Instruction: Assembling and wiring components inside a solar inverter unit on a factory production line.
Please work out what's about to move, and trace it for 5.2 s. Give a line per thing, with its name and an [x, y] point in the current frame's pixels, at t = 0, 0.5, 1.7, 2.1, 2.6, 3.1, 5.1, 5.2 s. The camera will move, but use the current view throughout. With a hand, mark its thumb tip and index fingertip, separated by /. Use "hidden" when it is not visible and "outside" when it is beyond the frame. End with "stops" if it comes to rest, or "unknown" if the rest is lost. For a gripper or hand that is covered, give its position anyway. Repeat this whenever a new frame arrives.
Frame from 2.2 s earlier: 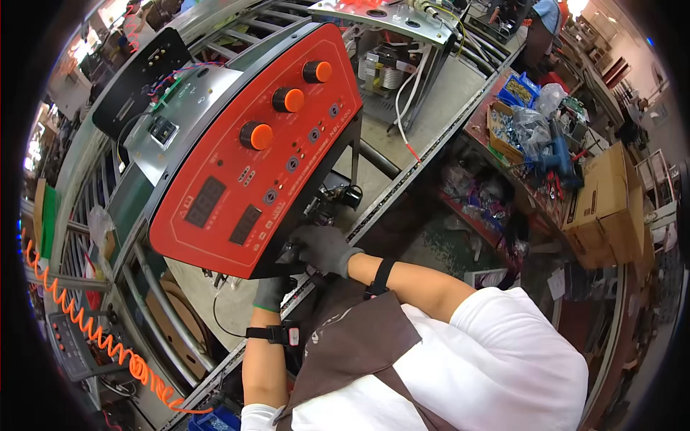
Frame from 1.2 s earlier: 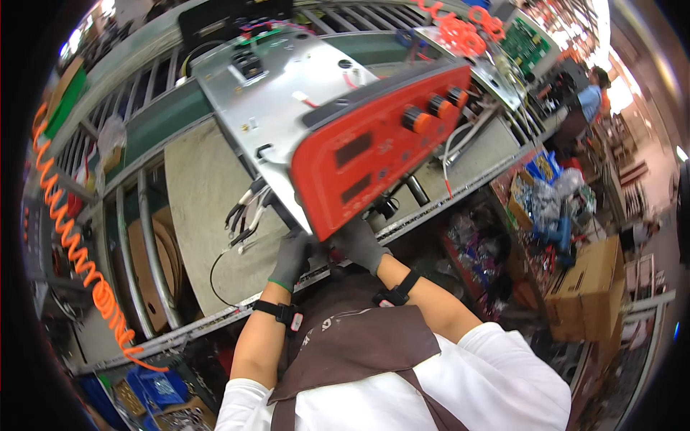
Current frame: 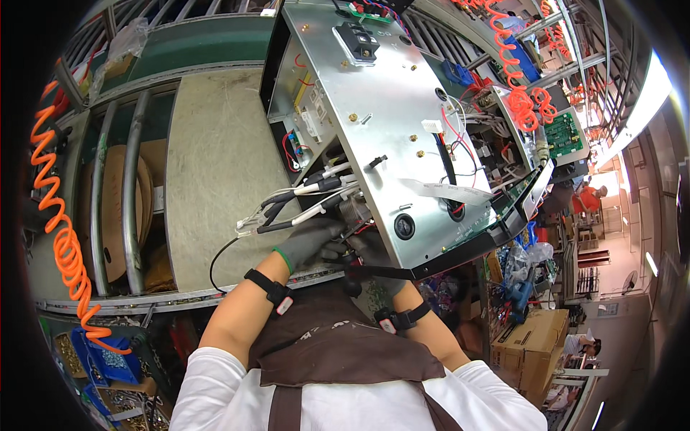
left hand: [339, 225]/[344, 225] [339, 226]/[341, 228] [339, 227]/[343, 231] [337, 229]/[340, 227] [341, 227]/[348, 228] [343, 227]/[344, 233] [342, 240]/[343, 240] [347, 236]/[342, 237]
right hand: [358, 241]/[352, 237] [356, 250]/[352, 235] [353, 244]/[354, 239] [352, 243]/[350, 243] [352, 247]/[351, 241] [351, 251]/[352, 242] [346, 253]/[348, 236] [347, 247]/[347, 240]

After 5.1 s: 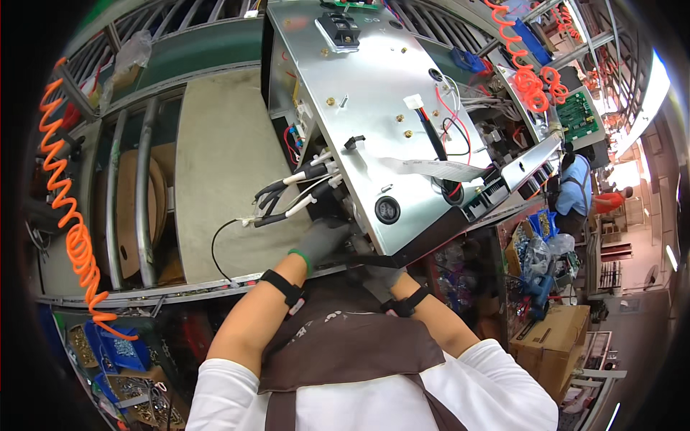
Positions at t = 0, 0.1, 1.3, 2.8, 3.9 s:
inverter chassis with red front panel: [372, 129] [372, 129] [372, 129] [374, 104] [336, 112]
left hand: [347, 233]/[348, 233] [350, 228]/[347, 229] [322, 243]/[331, 221] [262, 42]/[271, 42] [230, 166]/[213, 133]
right hand: [352, 246]/[354, 229] [353, 240]/[353, 233] [338, 237]/[346, 235] [339, 254]/[372, 227] [424, 211]/[428, 204]

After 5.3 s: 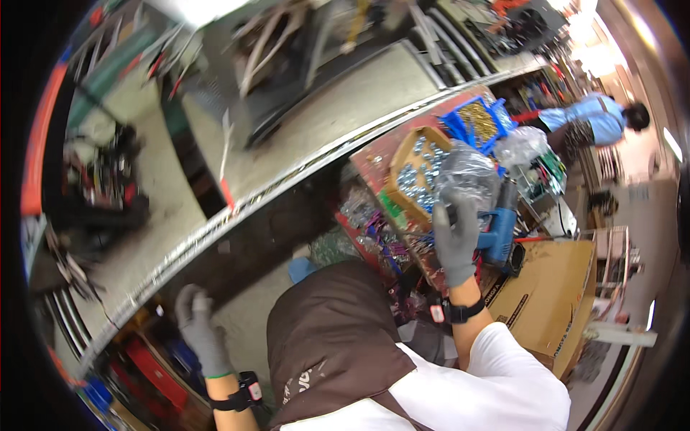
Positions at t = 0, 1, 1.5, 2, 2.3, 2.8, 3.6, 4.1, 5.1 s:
small silver metal fitting: hidden hidden hidden hidden hidden hidden [201, 377] [81, 308] hidden
left hand: [197, 299]/[191, 288] [290, 365]/[291, 363] [286, 363]/[289, 363] [289, 367]/[289, 366] [287, 370]/[286, 369] [288, 372]/[290, 372] [198, 372]/[192, 365] [80, 324]/[81, 314] [71, 257]/[69, 239]
right hand: [426, 212]/[432, 198] [393, 196]/[396, 194] [380, 191]/[386, 190] [389, 196]/[392, 196] [391, 193]/[394, 194] [384, 217]/[391, 213] [204, 377]/[189, 369] [82, 312]/[77, 293] [69, 249]/[71, 241]

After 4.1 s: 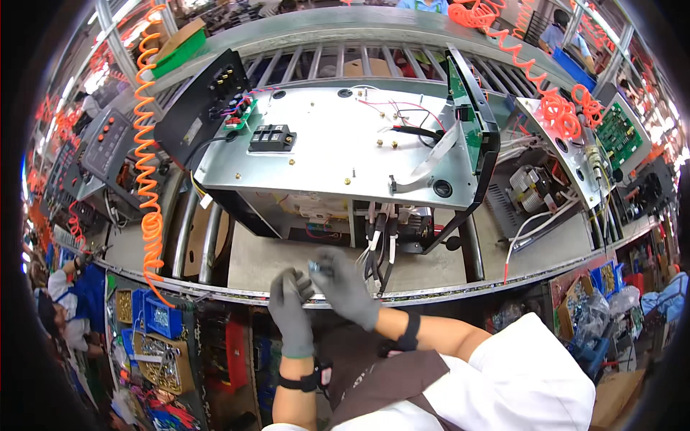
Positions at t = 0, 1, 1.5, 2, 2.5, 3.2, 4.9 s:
left hand: [294, 277]/[296, 270] [313, 218]/[319, 202] [312, 219]/[319, 203] [310, 216]/[316, 205] [301, 215]/[307, 209] [306, 215]/[312, 209] [301, 213]/[310, 217]
right hand: [317, 272]/[321, 253] [324, 211]/[325, 207] [325, 210]/[325, 207] [321, 209]/[323, 207] [317, 211]/[318, 207] [323, 210]/[326, 206] [317, 216]/[326, 207]

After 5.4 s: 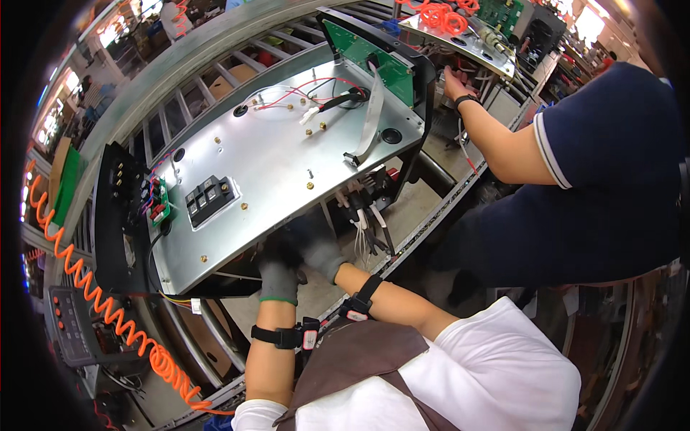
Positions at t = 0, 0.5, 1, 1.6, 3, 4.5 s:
left hand: [294, 245]/[285, 232] [280, 235]/[288, 236] [281, 235]/[280, 232] [287, 232]/[286, 228] [289, 226]/[287, 230] [297, 234]/[290, 233]
right hand: [285, 234]/[286, 225] [295, 243]/[293, 235] [295, 242]/[291, 232] [307, 247]/[297, 233] [384, 179]/[383, 172] [382, 177]/[381, 167]

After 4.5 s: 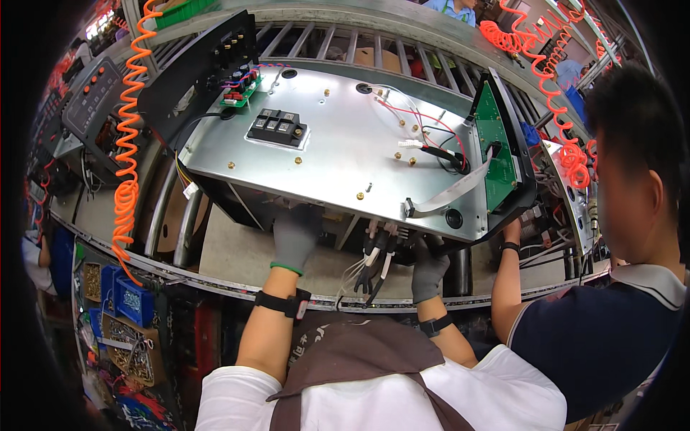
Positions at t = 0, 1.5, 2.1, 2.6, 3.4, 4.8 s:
left hand: [317, 217]/[312, 211] [334, 217]/[339, 206] [208, 296]/[199, 290] [220, 309]/[223, 307] [293, 211]/[296, 206] [309, 210]/[313, 207]
right hand: [418, 239]/[424, 231] [432, 238]/[437, 230] [436, 279]/[454, 270] [327, 213]/[323, 218] [316, 217]/[319, 205] [314, 207]/[310, 203]

